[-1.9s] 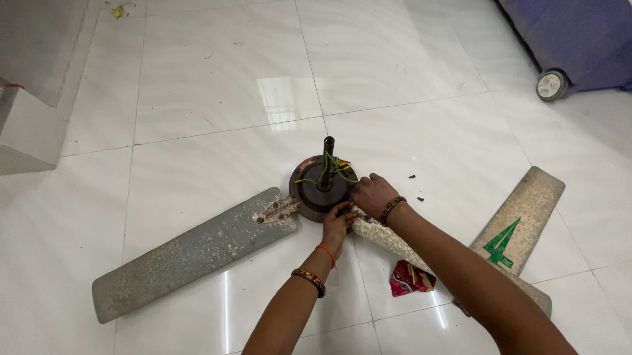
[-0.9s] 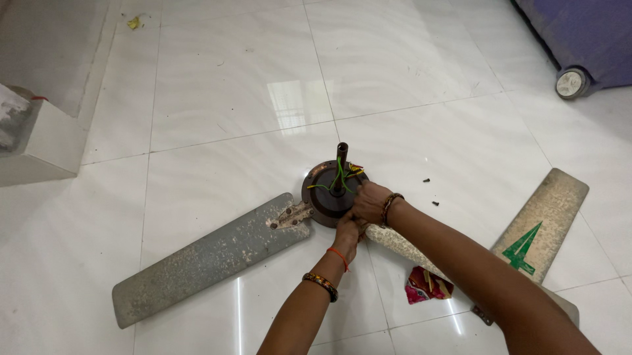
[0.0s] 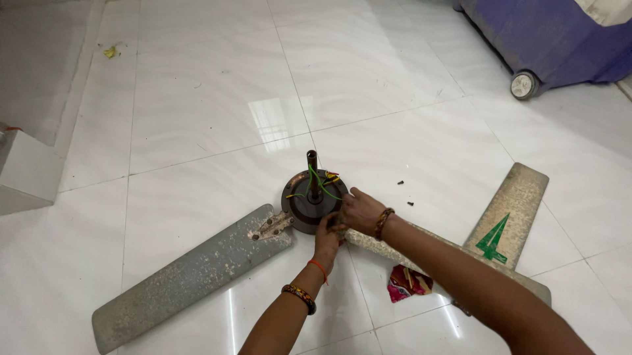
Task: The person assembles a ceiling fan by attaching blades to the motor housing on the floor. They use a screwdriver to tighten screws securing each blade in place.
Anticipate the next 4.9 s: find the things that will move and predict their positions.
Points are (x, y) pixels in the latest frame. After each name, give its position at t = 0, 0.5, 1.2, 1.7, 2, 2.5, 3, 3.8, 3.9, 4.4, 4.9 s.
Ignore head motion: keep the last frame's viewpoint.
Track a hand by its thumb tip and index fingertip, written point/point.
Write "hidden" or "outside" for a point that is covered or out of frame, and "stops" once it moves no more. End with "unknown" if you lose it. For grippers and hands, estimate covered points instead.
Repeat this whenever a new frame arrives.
yellow-handled screwdriver: hidden (347, 208) (349, 200) (337, 199) (340, 195) (344, 188) (343, 189) (342, 192) stops
left hand: (338, 233)/(338, 217) (350, 235)/(340, 208) (347, 228)/(339, 206) (339, 215)/(342, 205) (348, 203)/(347, 200) (349, 201)/(350, 195) (354, 216)/(350, 211) (345, 202)/(346, 197) stops
right hand: (349, 226)/(359, 218) (357, 212)/(360, 209) (360, 206)/(359, 203) (350, 208)/(340, 200) (346, 205)/(330, 194) (363, 196)/(340, 189) (336, 213)/(321, 198) (351, 196)/(337, 184) (351, 197)/(338, 187) (353, 194)/(339, 188) (357, 194)/(340, 188)

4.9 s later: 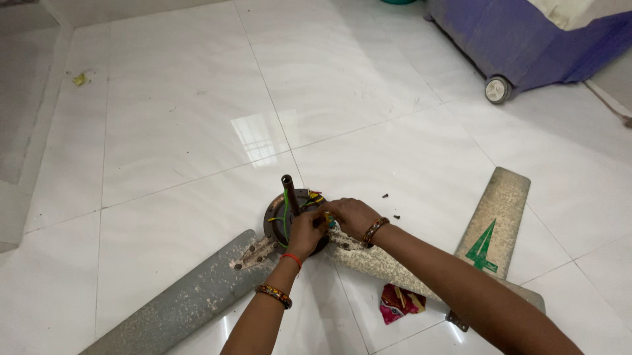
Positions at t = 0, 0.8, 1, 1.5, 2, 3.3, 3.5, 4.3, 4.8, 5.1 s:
right hand: (337, 214)/(319, 209) (331, 212)/(327, 206) (342, 213)/(330, 210) (342, 213)/(328, 208) (343, 216)/(327, 210) (335, 212)/(336, 204) stops

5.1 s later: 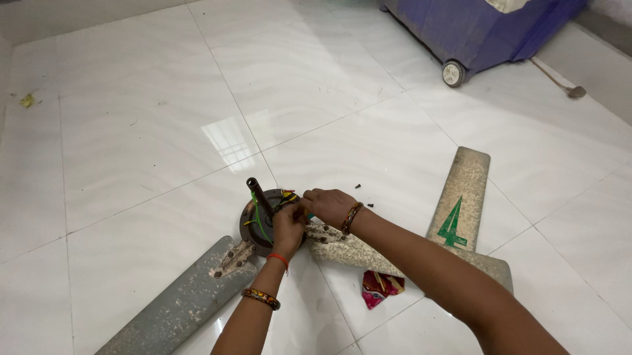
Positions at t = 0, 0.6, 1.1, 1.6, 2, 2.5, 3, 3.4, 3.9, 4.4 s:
left hand: (302, 217)/(307, 209) (306, 215)/(304, 212) (306, 217)/(305, 211) (304, 215)/(302, 214) (304, 214)/(302, 211) (308, 213)/(305, 206) (305, 216)/(303, 214) (302, 219)/(300, 209) (302, 236)/(298, 221) (297, 247)/(292, 220)
right hand: (315, 209)/(303, 203) (307, 216)/(300, 208) (310, 215)/(304, 210) (319, 206)/(306, 204) (317, 205)/(311, 200) (310, 216)/(307, 206) (308, 219)/(305, 209) (300, 219)/(299, 211) (301, 226)/(300, 217) (303, 224)/(306, 216)

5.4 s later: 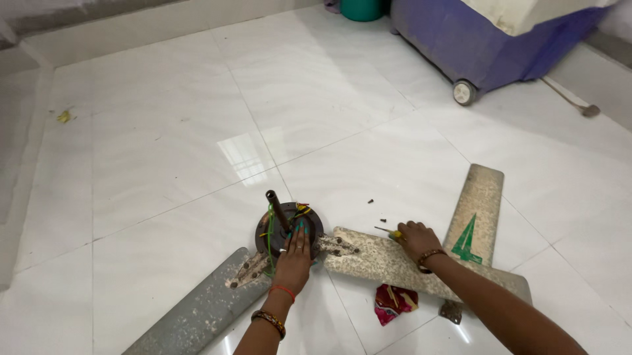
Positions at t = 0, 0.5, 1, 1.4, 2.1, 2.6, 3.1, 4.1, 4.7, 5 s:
ceiling fan with brown motor housing: (288, 233) (295, 242) (297, 249) (295, 258) (315, 256) (308, 286) (297, 285) (302, 242) stops
yellow-handled screwdriver: (390, 233) (397, 276) (368, 332) outside (374, 335) (378, 292) (364, 251) (373, 254) (383, 282) (383, 282)
left hand: (311, 258)/(306, 229) (306, 269)/(309, 243) (350, 314)/(327, 279) (360, 333)/(341, 312) (350, 318)/(334, 292) (348, 317)/(344, 281) (337, 268)/(346, 239) (308, 282)/(316, 270) (324, 265)/(324, 257) (328, 258)/(328, 250)
right hand: (396, 236)/(400, 231) (402, 282)/(402, 274) (363, 340)/(374, 340) outside (371, 344)/(372, 349) (379, 294)/(380, 292) (378, 251)/(374, 239) (389, 260)/(378, 252) (467, 256)/(473, 245) (484, 276)/(484, 263)

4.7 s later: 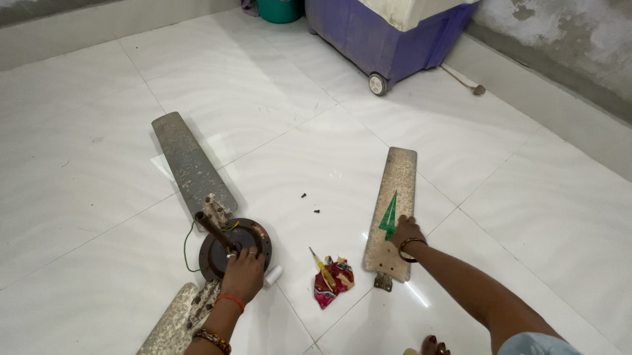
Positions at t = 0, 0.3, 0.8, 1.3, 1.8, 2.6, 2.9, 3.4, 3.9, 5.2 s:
fan blade with green logo: (392, 213) (395, 217) (380, 196) (353, 199) (367, 245) (370, 249) (371, 249) (370, 250) (369, 247) (364, 250)
left hand: (258, 271)/(258, 263) (260, 263)/(261, 256) (324, 268)/(324, 235) (292, 226)/(297, 224) (267, 259)/(266, 262) (297, 273)/(292, 243) (296, 271)/(293, 242) (294, 268)/(294, 241) stops
right hand: (396, 237)/(401, 225) (415, 252)/(414, 240) (391, 205)/(401, 187) (334, 177)/(341, 189) (310, 223)/(321, 231) (312, 225)/(321, 232) (311, 225)/(321, 233) (311, 225)/(319, 232) (310, 224)/(319, 231) (312, 229)/(320, 229)

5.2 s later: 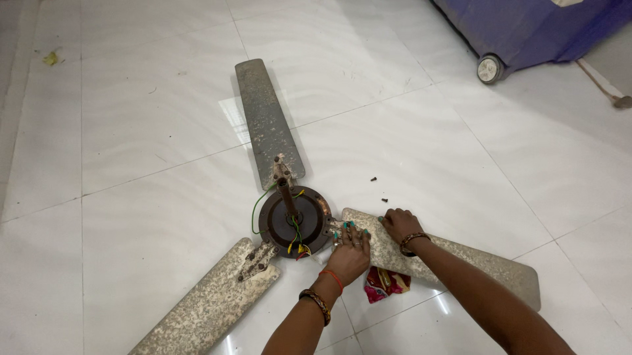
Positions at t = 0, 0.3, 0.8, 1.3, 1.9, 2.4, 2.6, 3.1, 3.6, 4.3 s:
small black screw: (384, 200) (380, 202) (374, 206) (366, 209) (323, 225) hidden hidden hidden hidden hidden
left hand: (359, 253)/(364, 230) (358, 252)/(361, 230) (355, 253)/(360, 230) (358, 255)/(359, 233) (355, 261)/(358, 257) (359, 259)/(361, 255) (359, 260)/(362, 253) (361, 260)/(366, 252) (359, 262)/(362, 256) (355, 263)/(356, 259)
right hand: (381, 219)/(388, 221) (379, 215)/(384, 199) (392, 216)/(379, 197) (369, 214)/(369, 211) (332, 235)/(322, 229) (331, 238)/(324, 230) (331, 237)/(324, 229) (322, 234)/(326, 225) (326, 233)/(324, 226) (341, 241)/(328, 225)

